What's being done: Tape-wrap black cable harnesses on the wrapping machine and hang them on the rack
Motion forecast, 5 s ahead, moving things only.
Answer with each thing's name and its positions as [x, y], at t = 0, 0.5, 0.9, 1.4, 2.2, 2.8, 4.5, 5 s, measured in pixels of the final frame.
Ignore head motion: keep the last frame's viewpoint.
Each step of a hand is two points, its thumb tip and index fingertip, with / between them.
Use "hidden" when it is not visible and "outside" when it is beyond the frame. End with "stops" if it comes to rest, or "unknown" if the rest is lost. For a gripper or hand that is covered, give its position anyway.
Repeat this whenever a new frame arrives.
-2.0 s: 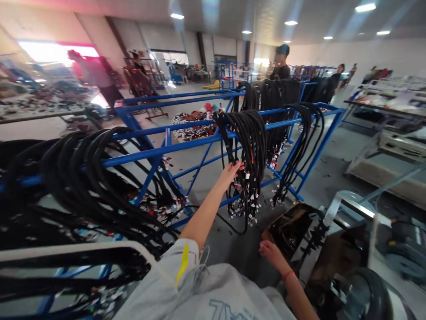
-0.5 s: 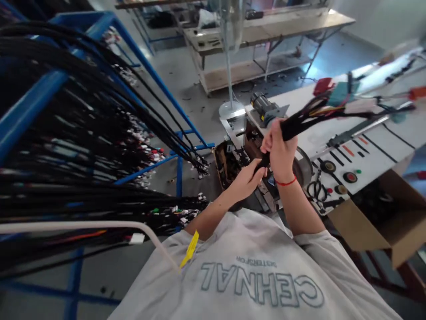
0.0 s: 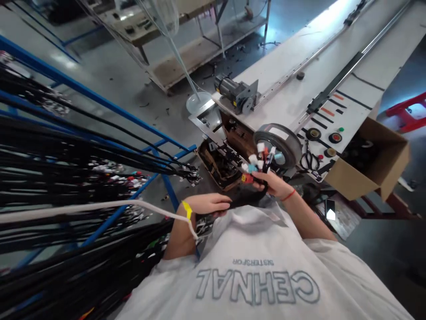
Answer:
black cable harness with coloured connectors: [256, 190] [260, 155] [262, 154] [260, 154] [258, 152] [261, 156] [264, 138] [263, 149]
dark metal sliding clamp with long lever: [331, 88] [331, 88] [331, 88] [331, 88] [331, 88] [331, 88] [323, 96] [295, 126]
left hand: [234, 207]/[228, 214] [258, 159]/[255, 164] [258, 159]/[260, 159] [255, 160]/[253, 167] [251, 157]/[254, 159] [258, 161]/[258, 166] [260, 153]/[262, 150] unknown

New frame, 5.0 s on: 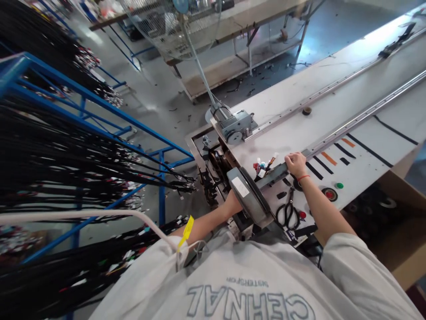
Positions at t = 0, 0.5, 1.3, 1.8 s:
black cable harness with coloured connectors: [242, 187] [236, 201] [225, 206] [235, 203]
dark metal sliding clamp with long lever: [278, 172] [290, 166] stops
right hand: [286, 157]/[289, 166] [319, 184]/[320, 178] [325, 194]/[333, 189] [303, 214]/[319, 218]

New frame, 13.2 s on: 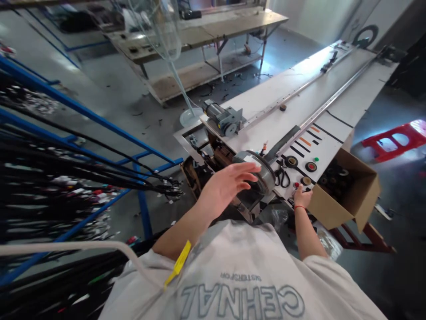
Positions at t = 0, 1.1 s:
black cable harness with coloured connectors: [262, 156] [238, 185]

